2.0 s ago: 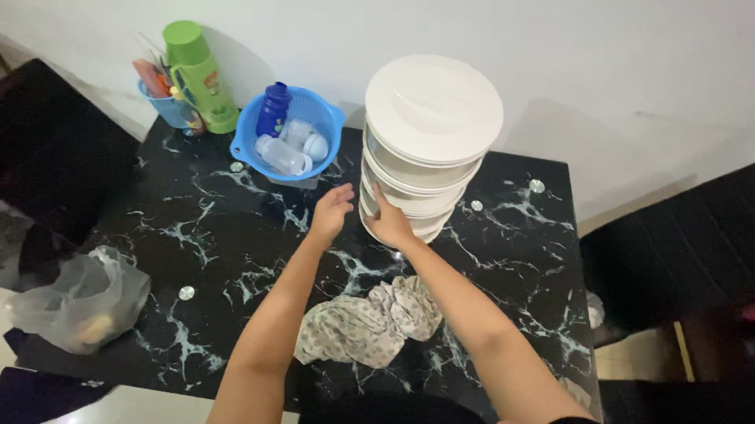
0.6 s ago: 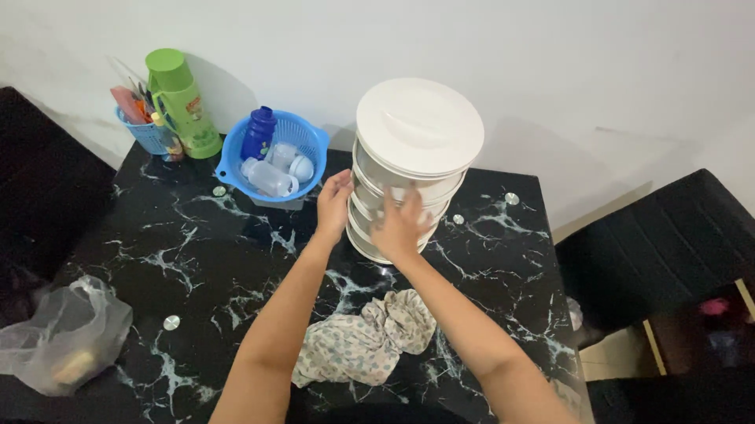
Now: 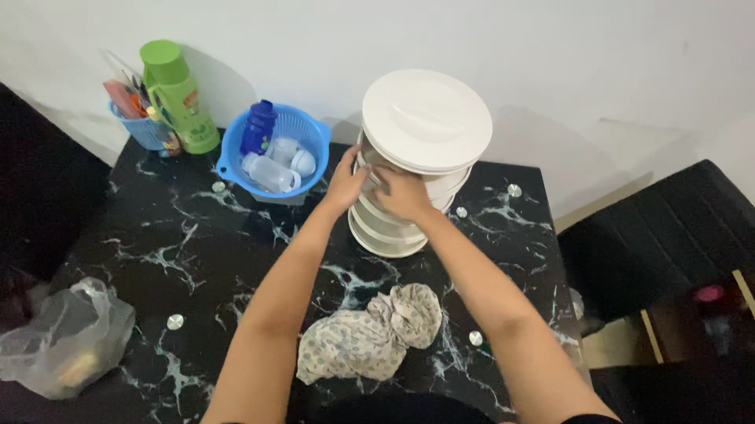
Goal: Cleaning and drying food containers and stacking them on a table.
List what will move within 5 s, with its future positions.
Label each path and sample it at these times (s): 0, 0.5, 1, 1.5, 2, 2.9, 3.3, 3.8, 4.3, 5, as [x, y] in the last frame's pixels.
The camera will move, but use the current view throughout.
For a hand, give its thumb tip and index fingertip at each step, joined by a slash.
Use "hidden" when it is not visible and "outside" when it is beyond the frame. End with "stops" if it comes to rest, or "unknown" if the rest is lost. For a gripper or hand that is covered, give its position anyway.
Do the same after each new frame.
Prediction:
white tiered food container: [415, 163] [415, 160] [415, 160] [415, 160] [411, 152] [405, 143] [405, 144] [412, 146] [418, 155] [420, 152]
larger floral cloth: [348, 345] [348, 345] [340, 350] [412, 296] [428, 106] [487, 132] [423, 75] [399, 270] [370, 299] [370, 299]
left hand: [368, 165]/[359, 146] [368, 285]/[359, 258] [347, 344]/[352, 337] [379, 278]/[370, 237] [409, 138]/[365, 88] [412, 148]/[353, 84] [418, 144]/[365, 92] [371, 144]/[368, 118] [355, 150]/[352, 136] [436, 224]/[432, 183]
right hand: [374, 195]/[376, 167] [408, 317]/[409, 283] [404, 329]/[391, 283] [409, 264]/[396, 250] [389, 104]/[399, 72] [454, 128]/[451, 120] [409, 101]/[423, 60] [411, 239]/[409, 225] [484, 144]/[499, 138] [436, 184]/[496, 140]

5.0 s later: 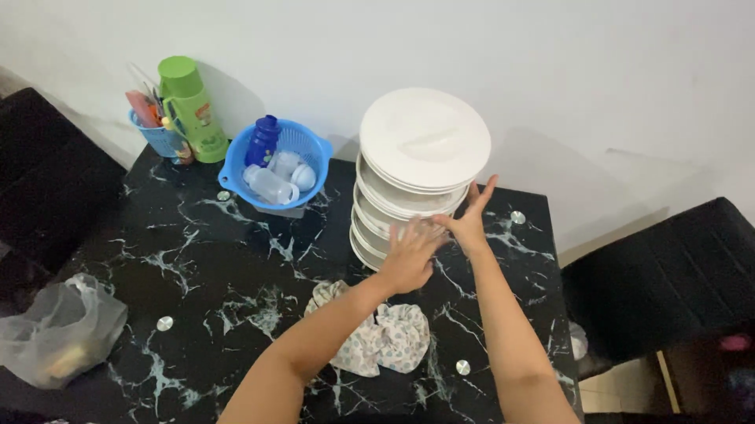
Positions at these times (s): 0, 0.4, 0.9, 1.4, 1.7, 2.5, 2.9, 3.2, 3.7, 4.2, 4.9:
left hand: [429, 256]/[428, 214] [382, 191]/[363, 173] [380, 156]/[344, 135] [376, 152]/[346, 135] [377, 156]/[347, 142] [363, 222]/[355, 189] [380, 265]/[387, 238] [357, 255]/[362, 238] [345, 252]/[343, 235] [354, 266]/[344, 242] [354, 258]/[351, 239]
right hand: [432, 215]/[498, 176] [447, 204]/[485, 170] [476, 159]/[484, 130] [430, 202]/[462, 161] [452, 206]/[479, 172] [430, 241]/[449, 211] [386, 244]/[401, 236] [430, 242]/[436, 237] [453, 222]/[463, 226] [383, 283]/[387, 257] [384, 296]/[377, 287]

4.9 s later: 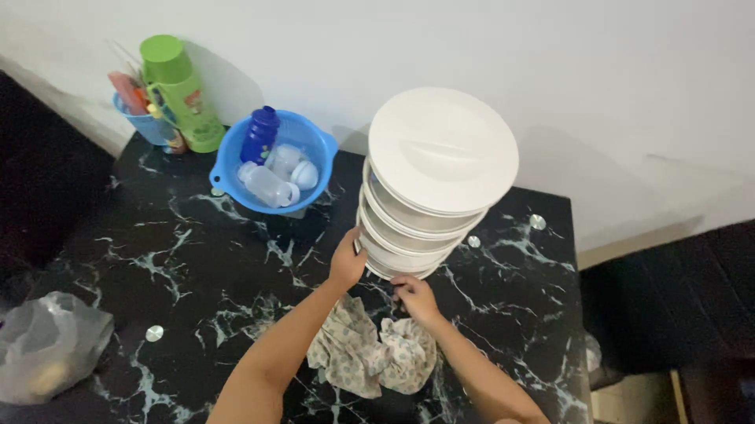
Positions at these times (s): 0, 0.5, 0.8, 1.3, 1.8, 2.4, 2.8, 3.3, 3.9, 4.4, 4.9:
white tiered food container: [429, 184] [423, 180] [422, 181] [423, 177] [423, 174] [417, 173] [435, 185] [429, 181] [412, 174] [414, 178] [418, 172]
left hand: [367, 251]/[364, 230] [418, 305]/[421, 267] [379, 278]/[385, 264] [363, 244]/[357, 222] [356, 271]/[353, 249] [356, 271]/[357, 257] [345, 264]/[344, 249] [358, 263]/[353, 237] [393, 310]/[398, 295] [347, 258]/[346, 239] [357, 225]/[350, 209]
right hand: [397, 289]/[390, 280] [428, 264]/[432, 254] [448, 248]/[454, 243] [464, 238]/[461, 236] [388, 293]/[419, 263] [378, 279]/[391, 263] [344, 271]/[358, 242] [391, 287]/[385, 276] [398, 273]/[400, 270] [403, 273]/[410, 272] [434, 252]/[440, 256]

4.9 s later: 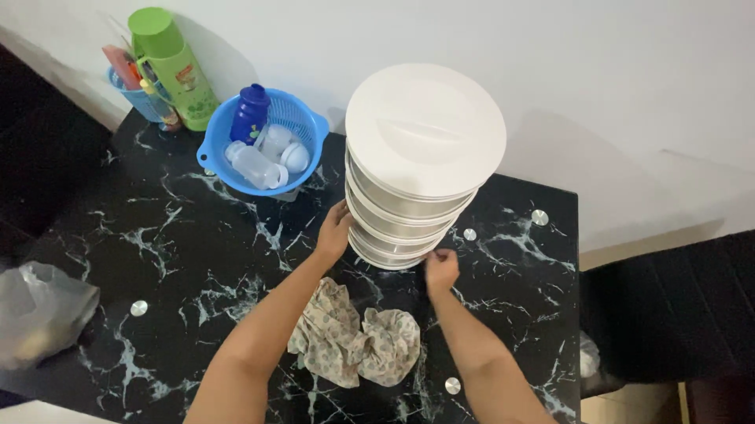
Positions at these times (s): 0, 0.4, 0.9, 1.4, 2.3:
white tiered food container: [416, 166] [415, 165] [423, 159] [542, 164] [566, 167]
left hand: [351, 216]/[345, 200] [340, 207]/[338, 199] [370, 145]/[382, 124] [499, 125]/[487, 116] [523, 139]/[511, 128]
right hand: [428, 248]/[435, 253] [450, 221]/[454, 221] [509, 162]/[485, 152] [661, 174]/[622, 158] [676, 172]/[634, 171]

